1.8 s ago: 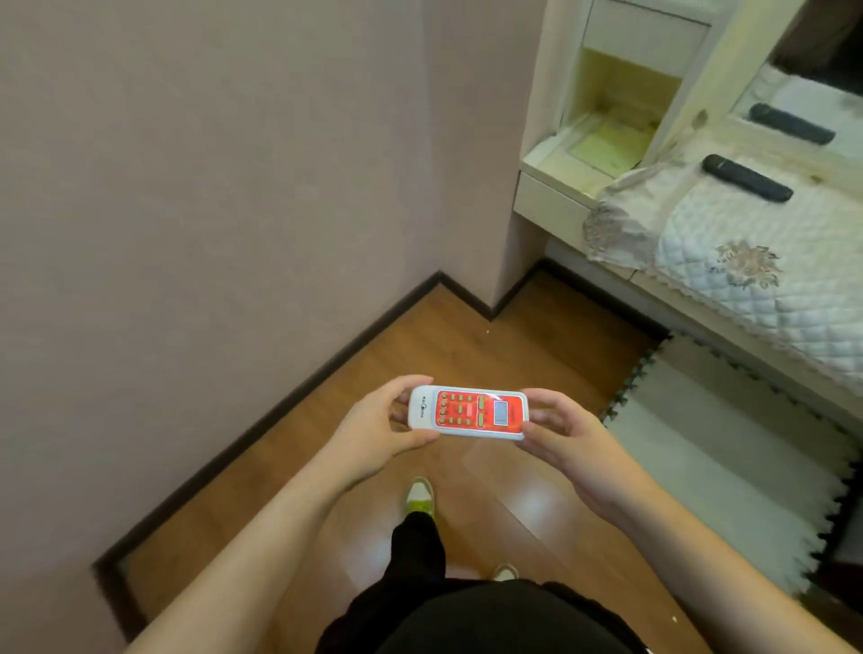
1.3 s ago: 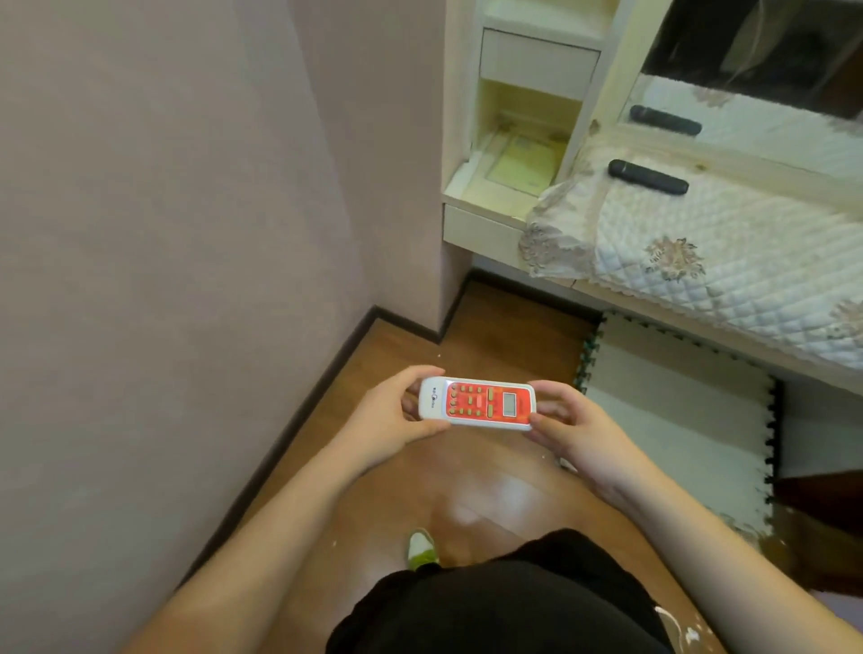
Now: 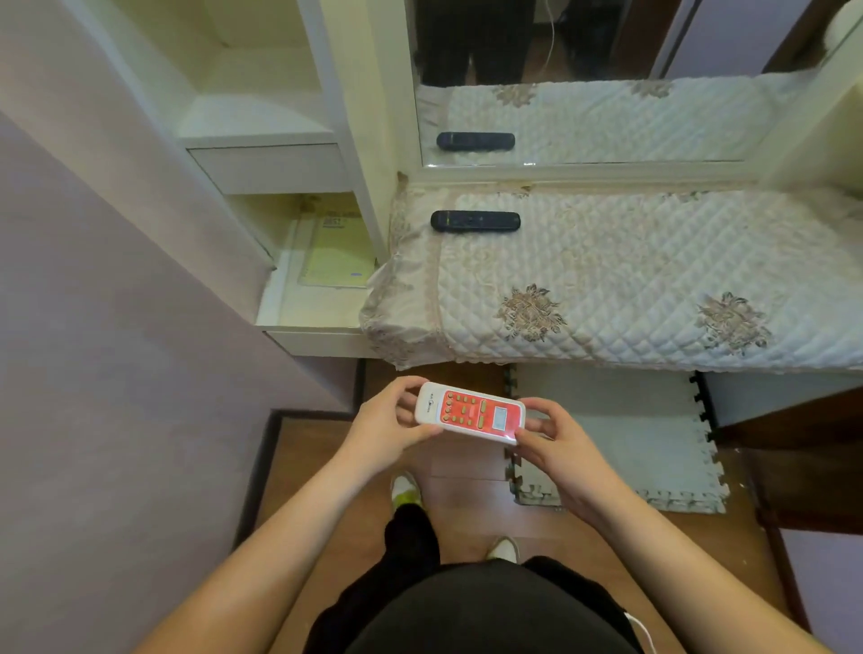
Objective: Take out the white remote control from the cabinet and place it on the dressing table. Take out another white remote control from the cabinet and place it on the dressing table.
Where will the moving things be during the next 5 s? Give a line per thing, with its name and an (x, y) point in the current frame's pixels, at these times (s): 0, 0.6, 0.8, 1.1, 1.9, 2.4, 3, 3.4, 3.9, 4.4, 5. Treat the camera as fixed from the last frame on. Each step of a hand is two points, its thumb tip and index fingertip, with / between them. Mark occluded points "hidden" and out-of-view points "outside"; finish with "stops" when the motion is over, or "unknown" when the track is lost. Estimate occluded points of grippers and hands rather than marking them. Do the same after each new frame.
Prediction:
white remote control with red keypad: (471, 413) (446, 313) (454, 302) (461, 289) (456, 272) (452, 275) (444, 273) stops
left hand: (441, 426)/(430, 381) (413, 320)/(410, 284) (425, 307)/(421, 277) (436, 289)/(427, 260) (436, 251)/(435, 241) (436, 253)/(437, 247) (428, 252)/(430, 253) (425, 256)/(430, 257) (411, 274)/(408, 267) (349, 308)/(341, 290) (299, 342)/(270, 311)
right hand: (506, 425)/(512, 403) (475, 319)/(481, 303) (484, 307)/(486, 292) (488, 288)/(492, 277) (473, 276)/(470, 278) (474, 265)/(475, 262) (462, 273)/(449, 268) (458, 266)/(450, 260) (458, 251)/(448, 257) (387, 294)/(393, 276) (335, 334)/(319, 291)

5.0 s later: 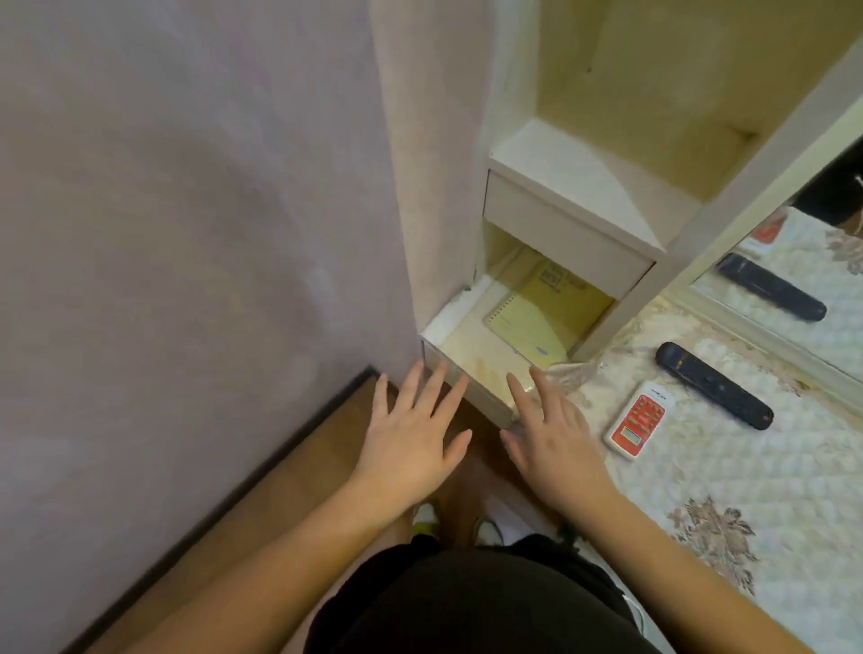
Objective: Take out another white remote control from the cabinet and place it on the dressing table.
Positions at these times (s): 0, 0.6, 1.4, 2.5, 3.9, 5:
left hand: (468, 430)/(460, 373) (402, 493)/(369, 444) outside unknown
right hand: (502, 436)/(515, 379) (438, 465)/(429, 410) outside unknown

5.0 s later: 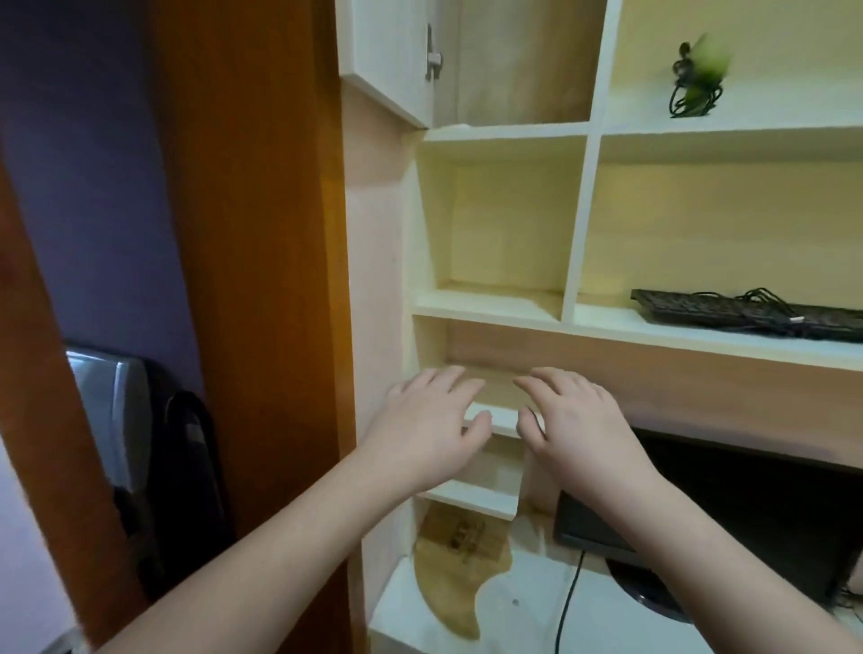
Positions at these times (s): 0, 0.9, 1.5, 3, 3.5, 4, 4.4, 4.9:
white remote control with red keypad: hidden (496, 111) (496, 111) (496, 111) (499, 108) (506, 97) (528, 69) (600, 93)
left hand: (490, 403)/(486, 371) (515, 178)/(511, 158) (485, 126)/(484, 106) unknown
right hand: (520, 406)/(514, 376) (552, 180)/(546, 157) (530, 103)/(513, 83) unknown

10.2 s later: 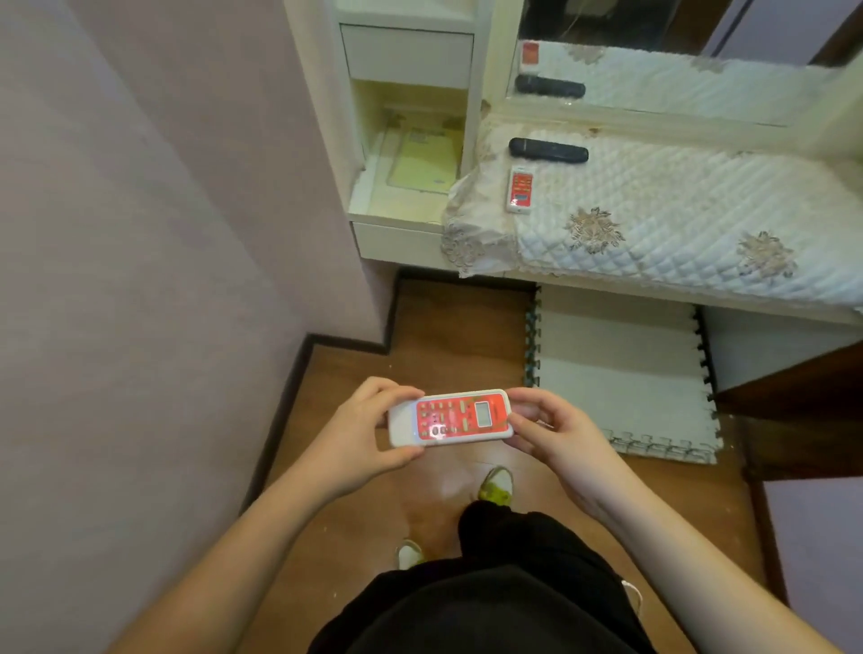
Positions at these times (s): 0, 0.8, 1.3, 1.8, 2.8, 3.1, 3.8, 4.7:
white remote control with red keypad: (450, 418) (539, 279) (516, 228) (522, 201) (565, 198) (562, 203) (563, 201) (566, 187)
left hand: (427, 447)/(426, 390) (526, 285)/(526, 245) (499, 223)/(500, 192) (500, 194)/(507, 167) (554, 192)/(553, 187) (562, 198)/(560, 198) (570, 183)/(564, 183) (569, 184)/(560, 188)
right hand: (506, 412)/(500, 394) (592, 265)/(584, 258) (559, 210)/(554, 205) (560, 182)/(557, 177) (599, 170)/(595, 167) (585, 169)/(580, 168) (586, 190)/(579, 194) (585, 178)/(572, 184)

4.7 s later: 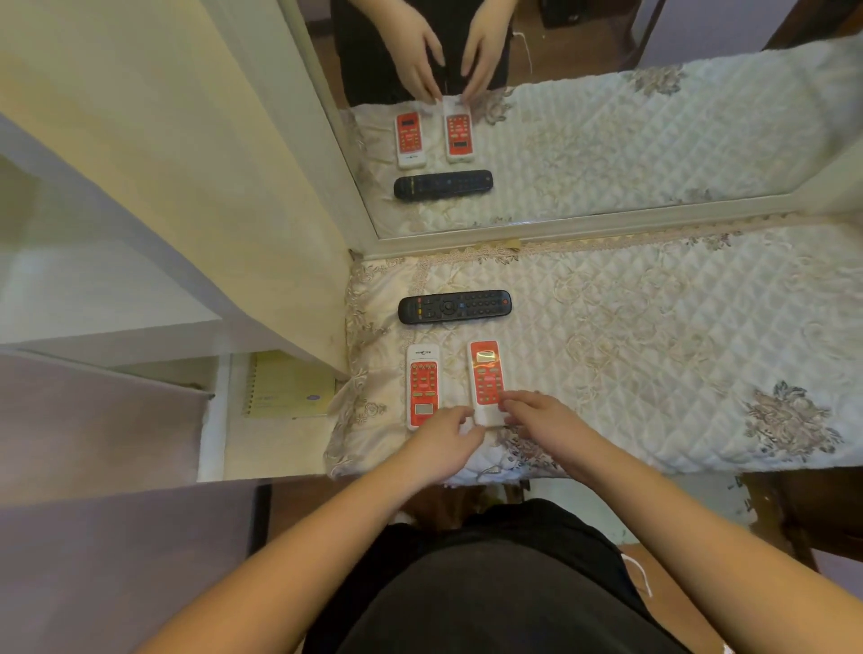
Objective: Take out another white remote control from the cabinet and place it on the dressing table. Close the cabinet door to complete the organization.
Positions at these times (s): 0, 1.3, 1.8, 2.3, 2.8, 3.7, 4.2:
left hand: (484, 421)/(476, 402) outside outside outside outside unknown
right hand: (506, 401)/(492, 394) outside outside outside outside unknown

